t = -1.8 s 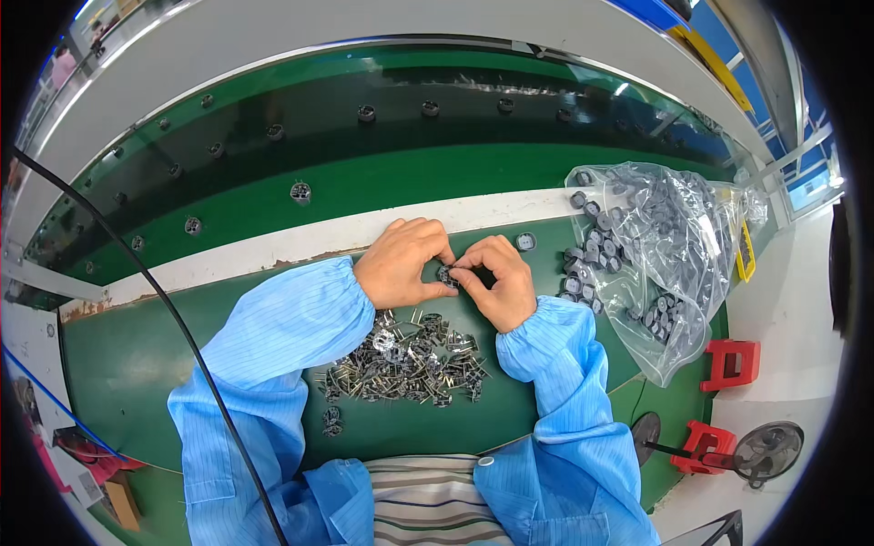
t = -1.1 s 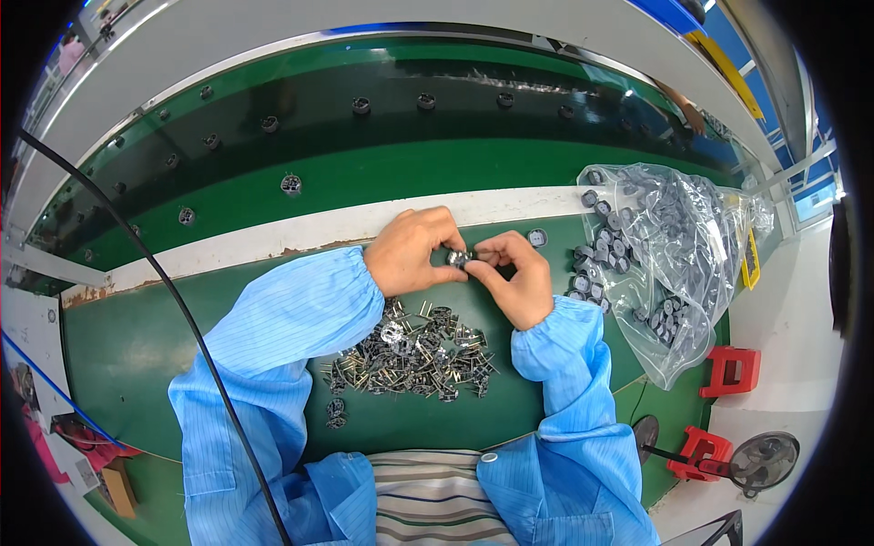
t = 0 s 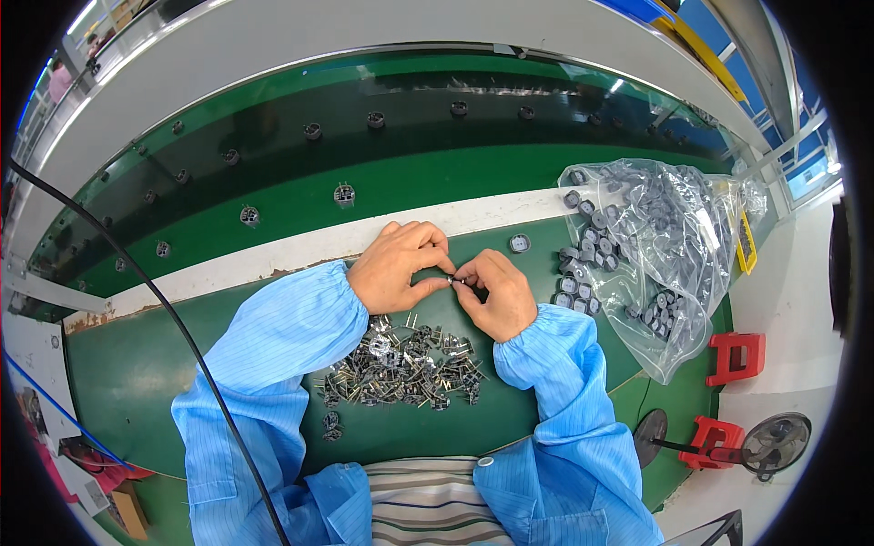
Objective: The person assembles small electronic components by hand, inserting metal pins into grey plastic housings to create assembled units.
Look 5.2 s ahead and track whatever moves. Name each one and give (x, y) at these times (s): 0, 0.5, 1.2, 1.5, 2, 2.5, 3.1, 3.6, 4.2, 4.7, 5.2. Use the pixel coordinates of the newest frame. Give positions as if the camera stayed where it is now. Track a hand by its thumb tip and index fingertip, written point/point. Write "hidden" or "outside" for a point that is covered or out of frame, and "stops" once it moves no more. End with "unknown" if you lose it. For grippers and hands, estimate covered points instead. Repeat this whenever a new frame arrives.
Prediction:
grey round plastic housing: (519, 243) (519, 243) (440, 276) (441, 281) (441, 278) (370, 193) (308, 212) stops
grey round plastic housing: hidden hidden hidden hidden hidden hidden (454, 264) (424, 286) (424, 277) (424, 269) (434, 279)
metal pin insert: (452, 280) (464, 272) (481, 262) (446, 279) hidden hidden hidden hidden hidden hidden hidden
metal pin insert: hidden hidden hidden hidden hidden hidden hidden hidden (409, 329) (454, 267) (439, 273)
left hand: (440, 287)/(446, 274) (442, 286)/(454, 243) (440, 294)/(443, 262) (442, 299)/(442, 270) (438, 292)/(440, 266) (374, 206)/(366, 182) (434, 270)/(449, 231) (434, 285)/(452, 262) (436, 264)/(448, 247) (430, 289)/(439, 254) (437, 291)/(430, 263)
right hand: (460, 287)/(464, 277) (524, 241)/(520, 232) (491, 258)/(494, 245) (456, 273)/(460, 268) (448, 281)/(456, 270) (560, 208)/(566, 187) (476, 259)/(474, 248) (442, 294)/(444, 284) (416, 332)/(425, 327) (462, 280)/(469, 276) (446, 270)/(451, 264)

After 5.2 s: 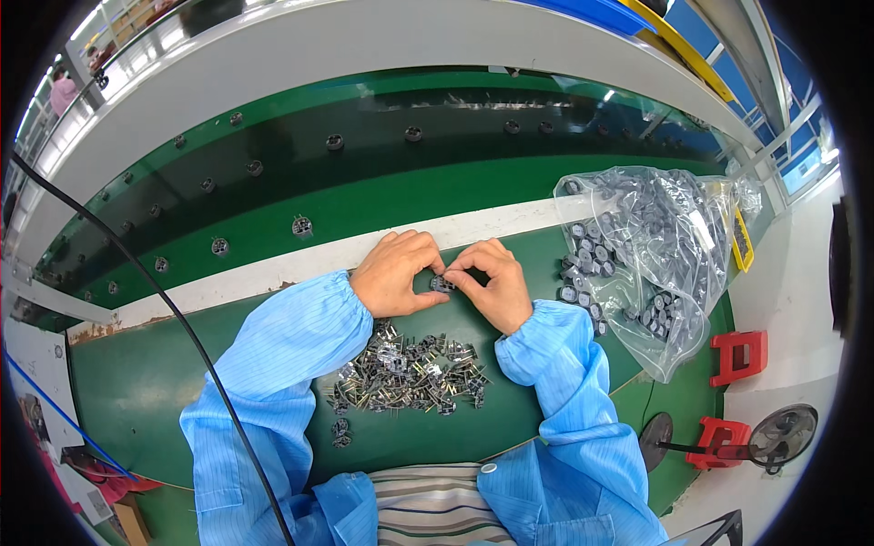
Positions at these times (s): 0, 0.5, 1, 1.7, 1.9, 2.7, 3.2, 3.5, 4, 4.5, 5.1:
grey round plastic housing: (441, 284) (446, 282) (377, 206) (217, 249) stops
grey round plastic housing: hidden hidden hidden (451, 274) (447, 271) (449, 284) (445, 287) (445, 286) (372, 211) (354, 217) (354, 217)
grey round plastic housing: hidden hidden hidden (431, 268) (429, 267) (429, 280) (430, 283) (421, 285) (405, 288) (421, 284) (442, 292)
metal pin insert: hidden hidden hidden hidden hidden hidden hidden hidden (425, 345) (457, 296) (445, 291)
left hand: (442, 300)/(435, 274) (444, 300)/(437, 275) (378, 217)/(367, 193) (445, 284)/(447, 261) (447, 288)/(451, 259) (448, 303)/(445, 278) (450, 305)/(446, 280) (451, 307)/(447, 282) (380, 222)/(374, 205) (426, 302)/(424, 277) (448, 313)/(437, 284)
right hand: (450, 280)/(455, 274) (450, 280)/(458, 276) (559, 279)/(559, 260) (493, 273)/(487, 254) (452, 336)/(450, 323) (467, 288)/(473, 284) (459, 281)/(465, 276) (459, 284)/(466, 279) (430, 347)/(429, 335) (470, 280)/(474, 280) (451, 287)/(459, 282)

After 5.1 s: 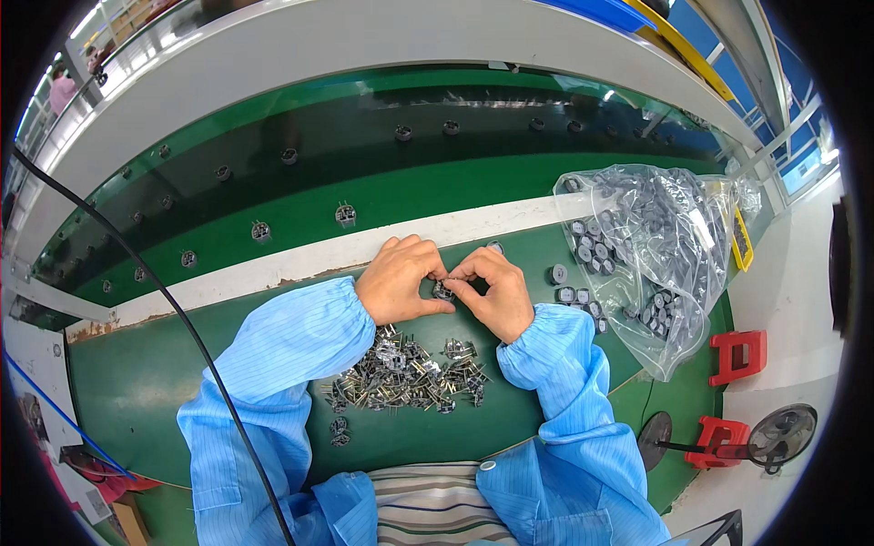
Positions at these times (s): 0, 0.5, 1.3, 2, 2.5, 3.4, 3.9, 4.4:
grey round plastic housing: (345, 214) (345, 214) (345, 214) (286, 230) stops
grey round plastic housing: (441, 289) (438, 288) (390, 257) (327, 216) stops
grey round plastic housing: (494, 248) (494, 248) (494, 248) (494, 248) (494, 248) (458, 261) (456, 285) (457, 285)
metal pin insert: hidden hidden hidden (453, 289) (453, 284) (477, 278) (454, 283) (453, 285)
left hand: (447, 310)/(436, 281) (445, 309)/(435, 281) (393, 242)/(387, 227) (302, 240)/(298, 231) (414, 290)/(419, 266) (456, 278)/(469, 257) (450, 302)/(445, 272) (453, 302)/(442, 273)
right hand: (451, 285)/(458, 280) (447, 285)/(455, 277) (455, 302)/(461, 298) (454, 301)/(466, 291) (457, 290)/(467, 284) (482, 280)/(488, 274) (459, 277)/(467, 272) (462, 280)/(469, 274)

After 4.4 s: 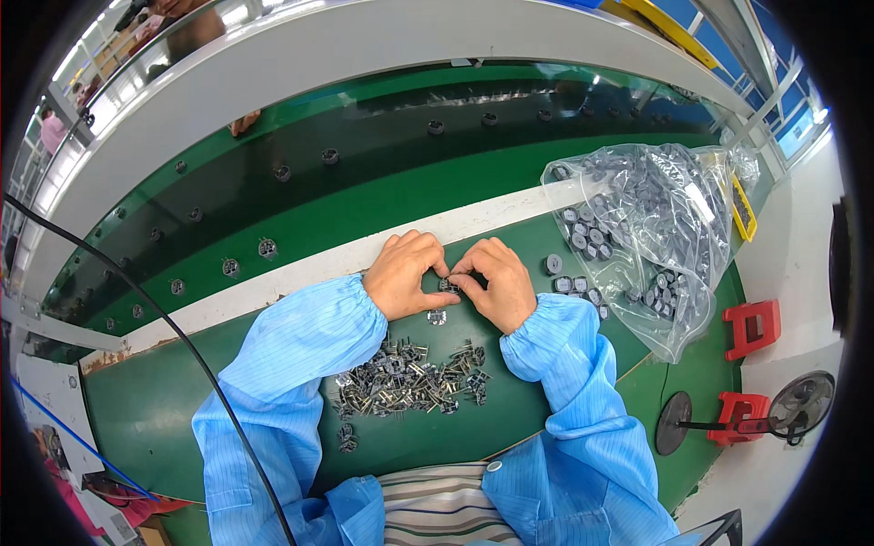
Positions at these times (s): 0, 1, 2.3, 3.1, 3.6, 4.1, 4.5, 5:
grey round plastic housing: (448, 285) hidden (289, 253) stops
grey round plastic housing: (552, 263) (503, 247) (441, 276) (444, 280) (445, 279) (374, 214) (347, 225) (347, 225)
bunch of grey plastic housings: (579, 289) (579, 289) (579, 289) (579, 289) (579, 289) (555, 287) (490, 287) (507, 281)
metal pin insert: (437, 317) (437, 317) (475, 291) (447, 280) hidden hidden hidden hidden
left hand: (451, 302)/(437, 275) (409, 245)/(411, 203) (435, 287)/(441, 253) (448, 299)/(441, 270) (446, 294)/(442, 270) (380, 225)/(376, 188) (330, 427)/(372, 306) (387, 437)/(401, 321)
right hand: (457, 279)/(464, 273) (499, 258)/(506, 235) (484, 290)/(499, 293) (453, 277)/(458, 273) (457, 280)/(464, 268) (550, 303)/(559, 270) (499, 342)/(498, 288) (486, 385)/(474, 317)

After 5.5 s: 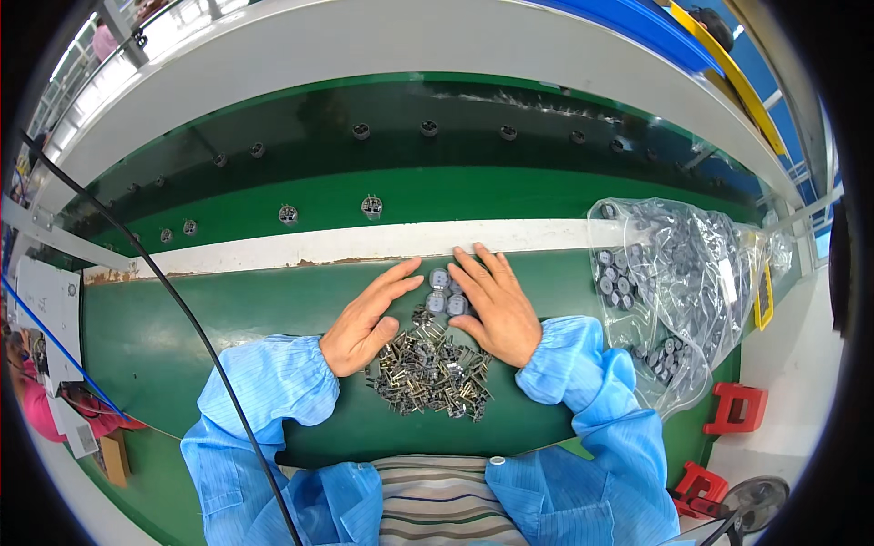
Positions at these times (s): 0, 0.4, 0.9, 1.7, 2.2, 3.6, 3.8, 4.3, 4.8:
bunch of grey plastic housings: (447, 292) (441, 278) (451, 273) hidden hidden hidden hidden hidden hidden
grey round plastic housing: hidden hidden (416, 305) (382, 308) (376, 299) (297, 224) stops
grey round plastic housing: hidden hidden (385, 305) (354, 311) (353, 301) (348, 306) stops
left hand: (401, 326)/(420, 277) (407, 291)/(424, 263) (423, 288)/(429, 268) (407, 308)/(405, 280) (413, 307)/(406, 279) (396, 312)/(394, 279) (397, 308)/(385, 281) (404, 309)/(388, 284) (405, 309)/(390, 284)
right hand: (455, 322)/(454, 266) (474, 297)/(475, 263) (451, 331)/(452, 323) (436, 293)/(439, 289) (421, 288)/(426, 283) (422, 288)/(426, 282) (416, 290)/(424, 286) (400, 287)/(408, 282) (401, 289)/(406, 282)

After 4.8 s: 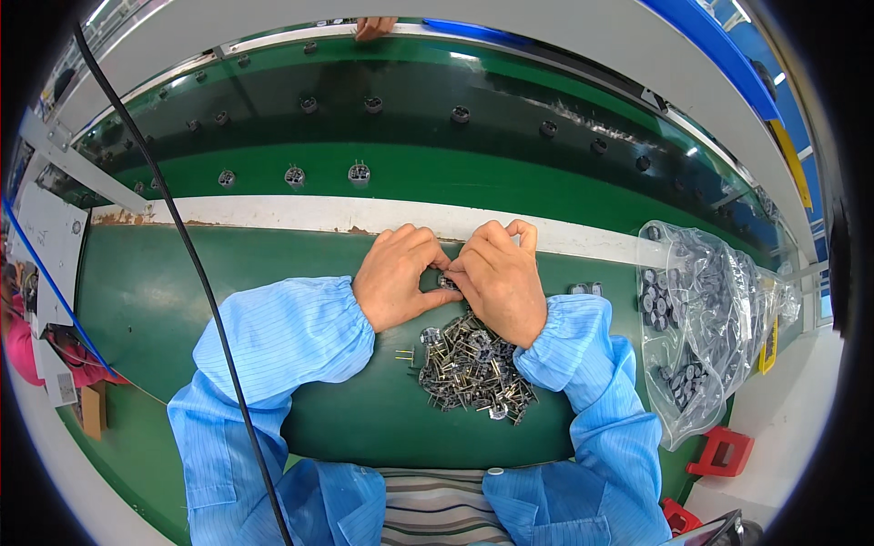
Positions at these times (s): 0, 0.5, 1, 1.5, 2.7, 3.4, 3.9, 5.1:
grey round plastic housing: (447, 281) (433, 185) (521, 234) (417, 171) (392, 173) stops
grey round plastic housing: hidden hidden hidden hidden (561, 256) (522, 280) stops
left hand: (451, 299)/(441, 270) (428, 200)/(421, 176) (483, 258)/(481, 224) (410, 186)/(400, 169) (502, 270)/(556, 263) (506, 275)/(523, 264) (511, 293)/(533, 266) (518, 291)/(524, 269)
right hand: (455, 276)/(463, 270) (487, 292)/(482, 282) (490, 241)/(495, 208) (491, 307)/(479, 299) (543, 305)/(543, 301) (563, 292)/(570, 292) (548, 279)/(556, 279) (533, 277)/(541, 274)

